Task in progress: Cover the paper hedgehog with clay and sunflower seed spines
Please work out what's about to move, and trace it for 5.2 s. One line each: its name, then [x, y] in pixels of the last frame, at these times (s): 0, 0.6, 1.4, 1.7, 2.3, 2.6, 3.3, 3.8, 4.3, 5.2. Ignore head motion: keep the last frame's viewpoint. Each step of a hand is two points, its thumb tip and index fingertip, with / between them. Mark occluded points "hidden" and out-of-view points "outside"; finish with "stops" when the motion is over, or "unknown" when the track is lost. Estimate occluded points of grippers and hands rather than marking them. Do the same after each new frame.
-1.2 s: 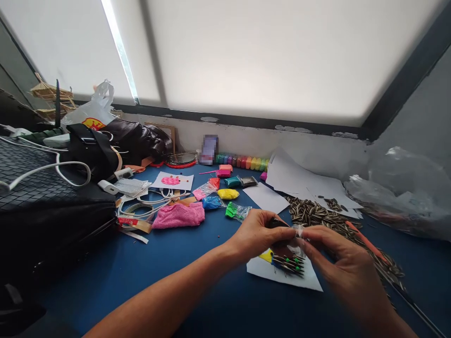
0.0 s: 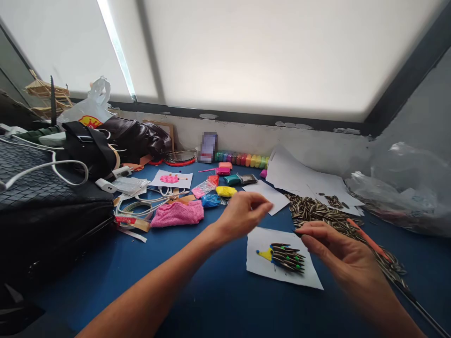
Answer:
clear bag of black clay: [259, 213] [238, 205] stops
small black clay piece: hidden hidden hidden [310, 231] hidden hidden [298, 232] [303, 238] [300, 238] [296, 238]
left hand: [270, 205]/[272, 211] [306, 239]/[295, 245] [311, 241]/[298, 248] [302, 224]/[291, 229] [299, 226]/[296, 231] [305, 247]/[312, 249] [315, 243]/[304, 255] [308, 235]/[304, 254] [300, 266]/[318, 268] [310, 245]/[298, 253]
right hand: [301, 235]/[294, 233] [296, 245]/[291, 235] [303, 242]/[300, 245] [311, 231]/[308, 230] [304, 234]/[299, 236] [301, 237]/[299, 235] [295, 243]/[294, 228] [299, 244]/[300, 237] [296, 245]/[293, 233] [300, 250]/[293, 236]

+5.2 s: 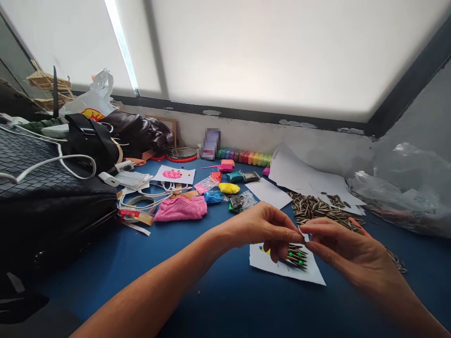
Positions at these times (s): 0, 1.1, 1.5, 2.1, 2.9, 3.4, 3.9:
small black clay piece: [302, 234] [280, 264] [277, 264] [275, 262] [276, 263] hidden hidden
left hand: [318, 240]/[303, 248] [251, 258]/[256, 257] stops
right hand: [305, 246]/[298, 232] [289, 267]/[282, 269] [286, 267]/[280, 269] [281, 266]/[280, 270] [285, 274]/[278, 265] [284, 272]/[279, 266] [281, 273]/[275, 263]

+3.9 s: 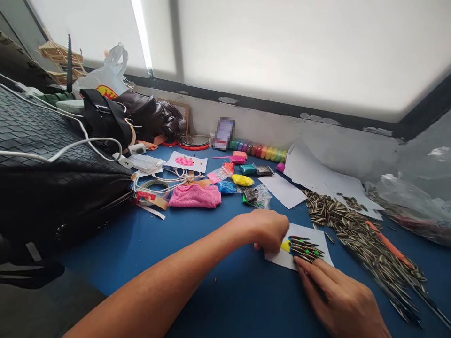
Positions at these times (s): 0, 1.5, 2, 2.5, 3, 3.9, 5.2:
left hand: [266, 249]/[272, 252] [268, 250]/[273, 252] [278, 253]/[283, 257] [283, 258]/[294, 264] [283, 259]/[293, 263] [276, 255]/[281, 262] [337, 258]/[345, 258]
right hand: [303, 270]/[293, 260] [308, 280]/[292, 260] [309, 278]/[293, 261] [311, 278]/[293, 261] [316, 281]/[297, 266] [313, 278]/[295, 259] [332, 268]/[326, 265]

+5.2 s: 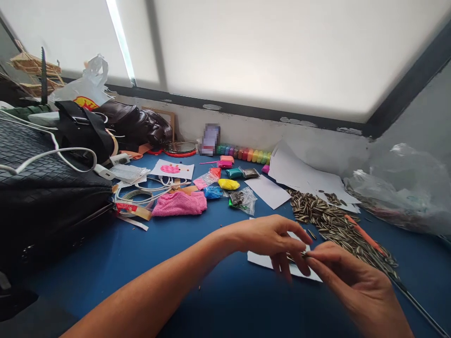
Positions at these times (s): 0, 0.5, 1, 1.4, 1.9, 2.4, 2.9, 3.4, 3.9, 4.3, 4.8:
small black clay piece: [305, 253] [310, 257] [297, 266] [291, 266] [288, 264] stops
left hand: [311, 253]/[321, 252] [326, 269]/[303, 266] [259, 253]/[264, 259] [250, 256]/[254, 257] [250, 255]/[256, 256] [250, 255]/[255, 256] [251, 255]/[255, 255] [251, 255]/[255, 254] [251, 255]/[256, 256] [252, 256]/[256, 257] [252, 259]/[255, 257]
right hand: [308, 263]/[303, 261] [310, 265]/[304, 258] [305, 268]/[299, 273] [298, 270]/[294, 273] [293, 268]/[291, 271] [292, 269]/[290, 270] [292, 268]/[289, 271] [292, 272]/[287, 267] [295, 282]/[286, 268] [302, 284]/[294, 280] [307, 240]/[309, 250]

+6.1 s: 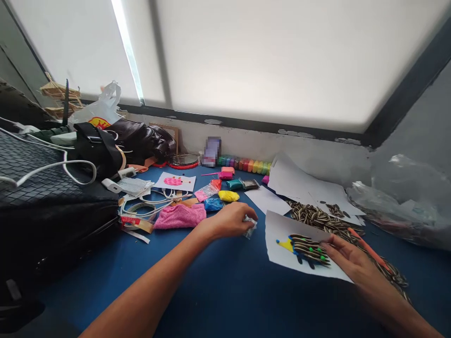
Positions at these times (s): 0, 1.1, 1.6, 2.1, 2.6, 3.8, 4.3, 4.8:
paper with clay hedgehog: [304, 249] [265, 196] [247, 193] [231, 191] [216, 190] [205, 192] stops
clear bag of black clay: [250, 225] [272, 240] stops
yellow clay bag: [228, 196] [228, 196] [260, 215] hidden hidden [262, 214] stops
blue clay bag: [213, 205] [224, 209] [227, 213] [232, 218] stops
red-orange clay bag: [216, 185] [214, 183] [252, 206] hidden hidden [252, 201] stops
left hand: [251, 223]/[255, 218] [226, 192]/[219, 179] [255, 210]/[254, 203] [277, 227]/[267, 230] [285, 229]/[274, 235] [245, 206]/[251, 198] [254, 214]/[256, 202] [258, 214]/[256, 202]
right hand: [312, 256]/[315, 242] [277, 195]/[276, 195] unknown

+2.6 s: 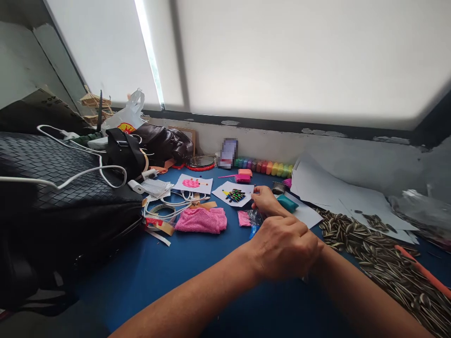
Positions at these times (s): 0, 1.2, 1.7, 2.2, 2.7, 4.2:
paper with clay hedgehog: [234, 194] [225, 198] stops
clear bag of black clay: [301, 257] [301, 257] [301, 257] [301, 257] [301, 257] [301, 246]
red-orange clay bag: hidden [275, 209] [273, 209] [271, 207] [243, 195] [243, 195]
left hand: [318, 245]/[304, 250] [267, 214]/[272, 205] [276, 223]/[278, 210] [281, 223]/[278, 210] [281, 217]/[270, 200] [296, 251]/[294, 230]
right hand: [243, 192]/[245, 191] [334, 300]/[321, 288] [333, 306]/[315, 302] [333, 311]/[312, 302] [329, 312]/[310, 303] [330, 317]/[309, 308]

